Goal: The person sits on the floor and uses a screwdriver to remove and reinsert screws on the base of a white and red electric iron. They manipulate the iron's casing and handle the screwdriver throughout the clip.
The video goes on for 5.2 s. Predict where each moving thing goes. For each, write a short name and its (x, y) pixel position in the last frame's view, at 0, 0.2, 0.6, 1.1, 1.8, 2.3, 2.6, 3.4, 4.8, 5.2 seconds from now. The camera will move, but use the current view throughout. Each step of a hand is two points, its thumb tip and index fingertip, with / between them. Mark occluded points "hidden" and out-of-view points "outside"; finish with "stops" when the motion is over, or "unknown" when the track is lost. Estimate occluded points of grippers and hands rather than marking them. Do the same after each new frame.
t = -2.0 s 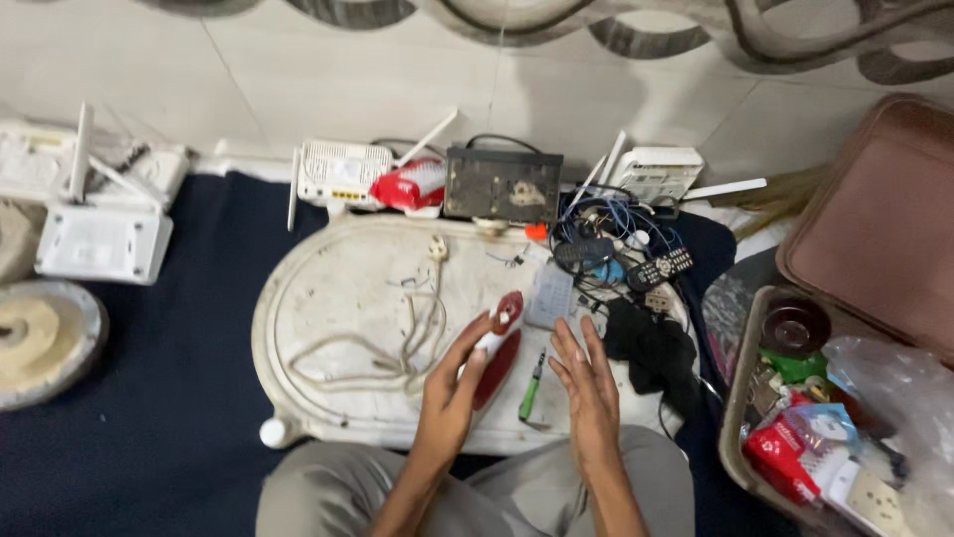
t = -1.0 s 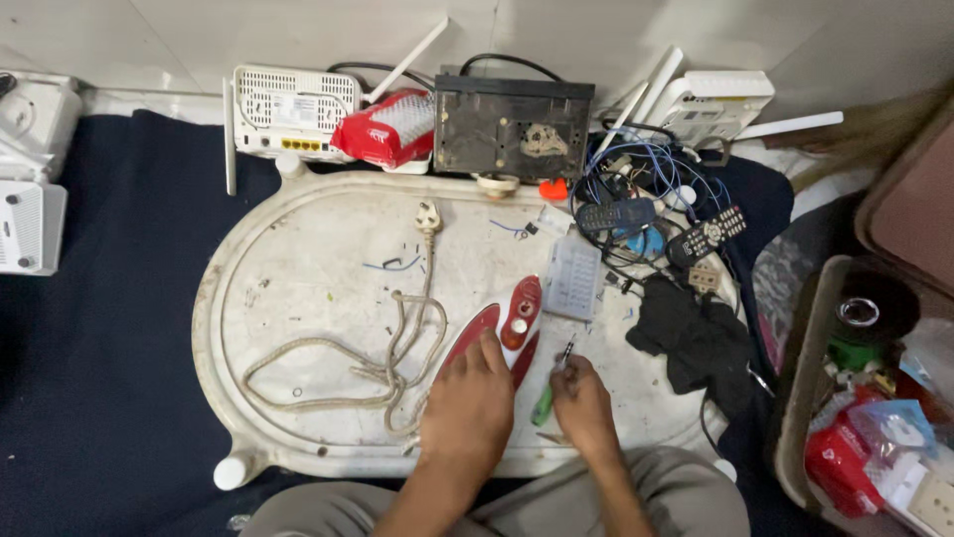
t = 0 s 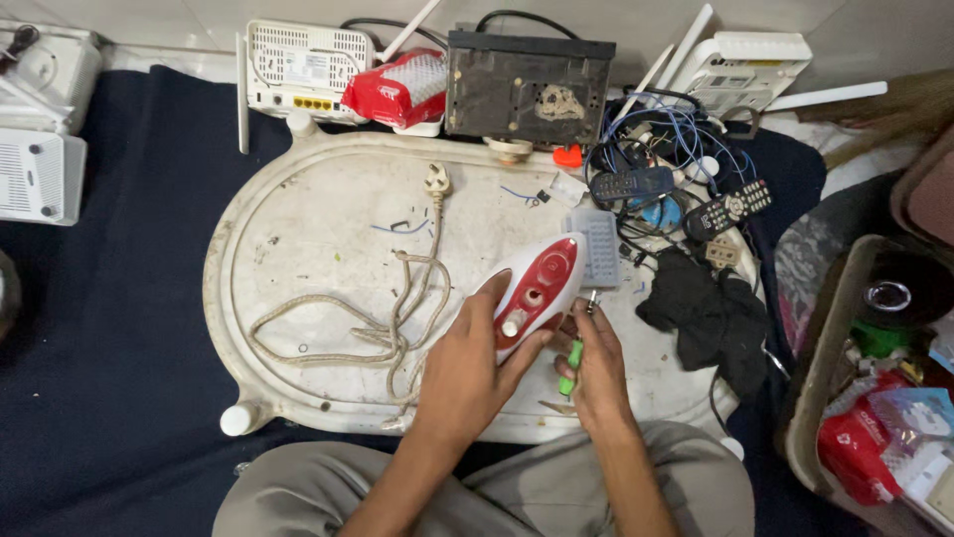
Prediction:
white and red electric iron: (519, 309) (516, 310) (494, 329) (493, 331) (499, 339) (495, 336) (490, 339) (450, 345) (518, 326) (575, 356)
green-handled screwdriver: (575, 355) (575, 356) (563, 381) (567, 370) (594, 347) (586, 337) (592, 330) (563, 368) (382, 354) (437, 493)
left hand: (546, 329)/(499, 271) (542, 324)/(511, 275) (543, 314)/(510, 275) (539, 312)/(501, 280) (544, 334)/(515, 287) (541, 326)/(522, 277) (547, 322)/(531, 276) (543, 325)/(548, 283) (433, 333)/(436, 320) (502, 476)/(468, 434)
right hand: (582, 305)/(566, 304) (580, 303)/(565, 306) (557, 325)/(542, 329) (566, 311)/(559, 314) (584, 314)/(575, 295) (582, 312)/(572, 294) (577, 314)/(589, 283) (564, 317)/(553, 297) (437, 392)/(473, 342) (557, 396)/(557, 345)

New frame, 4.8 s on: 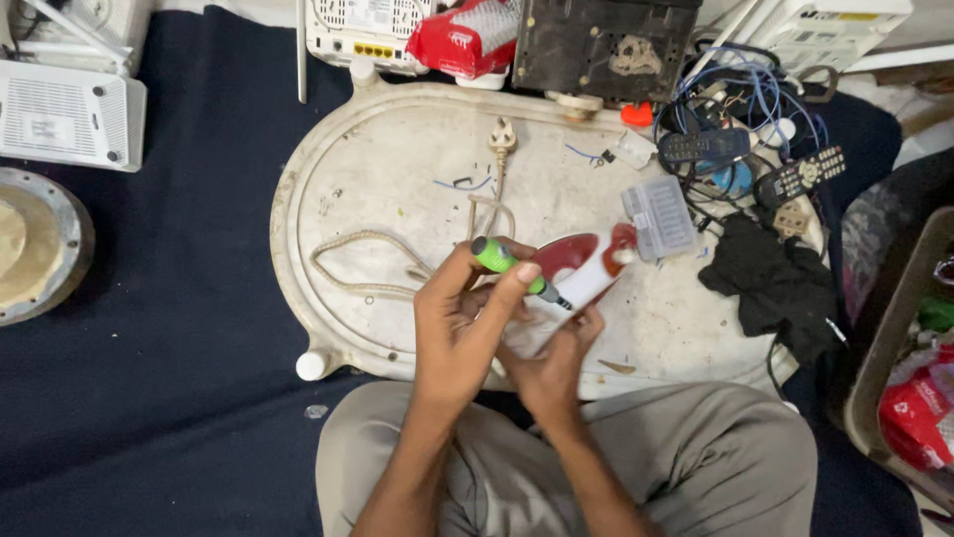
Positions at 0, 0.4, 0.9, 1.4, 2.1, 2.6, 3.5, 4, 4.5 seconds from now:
white and red electric iron: (578, 277) (645, 306) (640, 320) (616, 307) (630, 300) (630, 278) (627, 315) (626, 318) (625, 325)
green-handled screwdriver: (516, 270) (575, 390) (590, 357) (610, 381) (661, 367) (734, 338) (712, 303) (666, 290) (701, 277)
left hand: (527, 268)/(525, 257) (610, 401)/(582, 358) (622, 358)/(590, 324) (654, 371)/(619, 341) (681, 361)/(675, 317) (718, 341)/(729, 305) (689, 321)/(705, 280) (688, 300)/(670, 279) (695, 314)/(730, 250)
right hand: (493, 340)/(533, 292) (627, 343)/(624, 296) (681, 271)/(618, 259) (655, 270)/(593, 274) (663, 270)/(615, 283) (667, 270)/(623, 284) (665, 263)/(625, 267) (660, 261)/(608, 267) (664, 267)/(624, 251)

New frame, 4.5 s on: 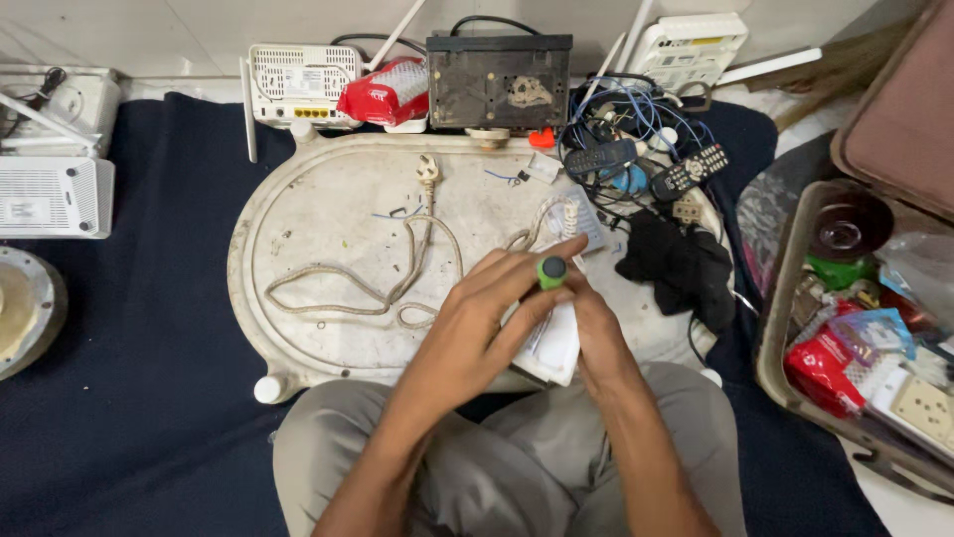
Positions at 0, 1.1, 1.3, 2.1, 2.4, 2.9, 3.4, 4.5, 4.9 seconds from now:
white and red electric iron: (552, 331) (532, 310) (531, 334) (531, 270) (521, 274) (504, 280) hidden hidden (523, 417)
green-handled screwdriver: (552, 272) (540, 255) hidden hidden hidden hidden hidden hidden hidden
left hand: (552, 302)/(569, 247) (553, 277)/(553, 236) (544, 274)/(547, 257) (547, 356)/(557, 344) (530, 355)/(543, 308) (511, 379)/(514, 369) (515, 364)/(517, 341) (557, 369)/(565, 343) (531, 385)/(530, 365)
right hand: (574, 275)/(542, 266) (535, 289)/(534, 260) (535, 298)/(534, 272) (515, 345)/(547, 266) (500, 351)/(540, 274) (477, 361)/(530, 260) (505, 348)/(547, 267) (522, 353)/(557, 289) (511, 350)/(557, 280)

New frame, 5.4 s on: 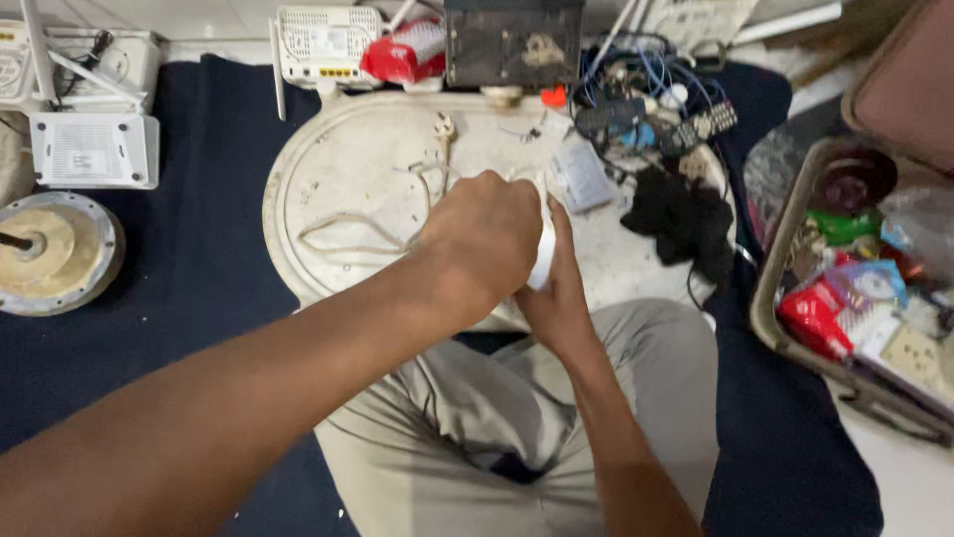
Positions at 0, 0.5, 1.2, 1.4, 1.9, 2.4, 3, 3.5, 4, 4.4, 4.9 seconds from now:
white and red electric iron: (540, 254) (526, 212) (524, 213) (553, 209) (548, 237) (544, 263) (536, 216) (520, 306) (500, 272) (513, 293) (518, 272)
left hand: (503, 257)/(503, 240) (518, 285)/(511, 283) (531, 270)/(546, 253) (524, 277)/(542, 251) (529, 252)/(537, 235) (537, 249)/(512, 227) (523, 274)/(527, 258) (511, 261)/(519, 250) (485, 258)/(459, 267) (487, 270)/(486, 256) (503, 269)/(513, 238)
right hand: (499, 271)/(551, 203) (494, 278)/(552, 193) (518, 274)/(563, 212) (508, 277)/(570, 204) (512, 260)/(548, 200) (519, 267)/(567, 203) (506, 282)/(545, 213) (509, 276)/(562, 201) (473, 274)/(539, 203) (491, 278)/(541, 209) (507, 275)/(541, 208)

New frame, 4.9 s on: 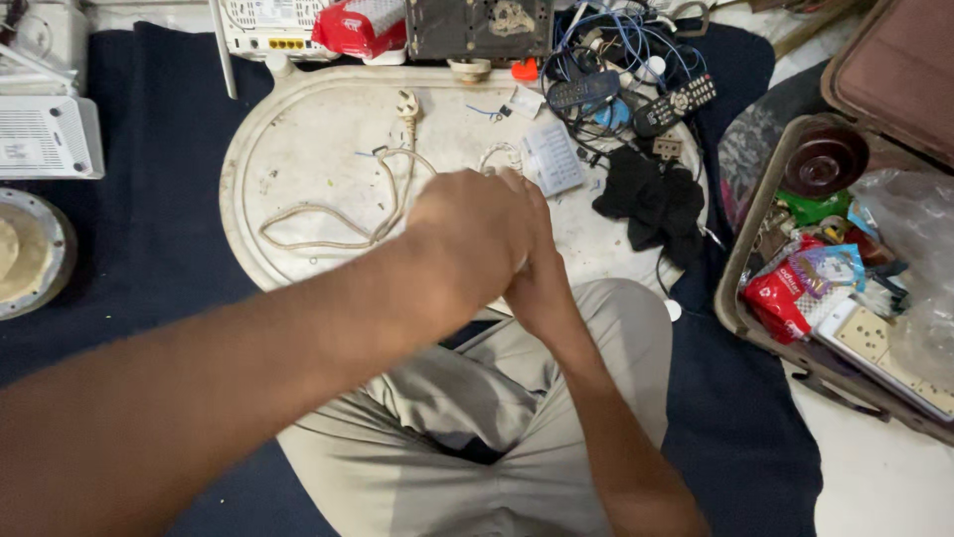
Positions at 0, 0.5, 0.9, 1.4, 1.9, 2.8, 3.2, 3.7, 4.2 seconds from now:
white and red electric iron: (500, 255) (505, 232) (510, 215) (504, 202) (457, 226) (451, 246) (477, 228) (488, 232) (485, 232)
left hand: (481, 259)/(493, 224) (474, 266)/(477, 239) (475, 265)/(470, 263) (477, 266)/(489, 241) (488, 280)/(503, 258) (484, 263)/(493, 239) (534, 254)/(539, 244) (533, 243)/(538, 234) (552, 243)/(555, 236)
right hand: (488, 258)/(524, 188) (452, 287)/(463, 252) (486, 256)/(529, 187) (478, 267)/(529, 191) (456, 280)/(511, 192) (490, 269)/(514, 219) (522, 263)/(542, 220) (528, 232)/(534, 211) (535, 244)/(546, 215)

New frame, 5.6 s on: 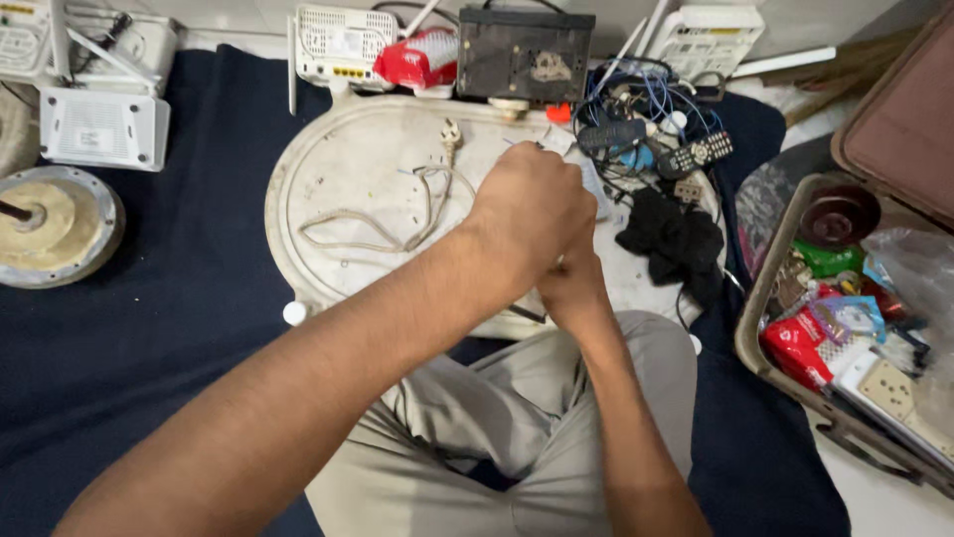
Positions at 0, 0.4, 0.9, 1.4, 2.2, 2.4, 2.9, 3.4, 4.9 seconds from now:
white and red electric iron: (529, 303) (533, 302) (530, 287) (529, 243) (514, 249) (518, 249) (545, 254) (562, 244) (531, 208)
green-handled screwdriver: hidden hidden hidden (528, 208) (508, 215) (511, 216) (560, 225) (566, 234) (451, 309)
left hand: (550, 246)/(549, 226) (559, 232)/(557, 220) (546, 222)/(549, 207) (522, 224)/(520, 217) (516, 211)/(549, 201) (517, 208)/(552, 206) (534, 221)/(536, 215) (543, 226)/(546, 209) (440, 278)/(453, 271)
right hand: (524, 256)/(558, 192) (526, 249)/(540, 223) (520, 251)/(583, 182) (515, 234)/(554, 190) (502, 225)/(530, 185) (509, 235)/(535, 196) (513, 252)/(552, 189) (516, 267)/(581, 177) (477, 292)/(462, 250)

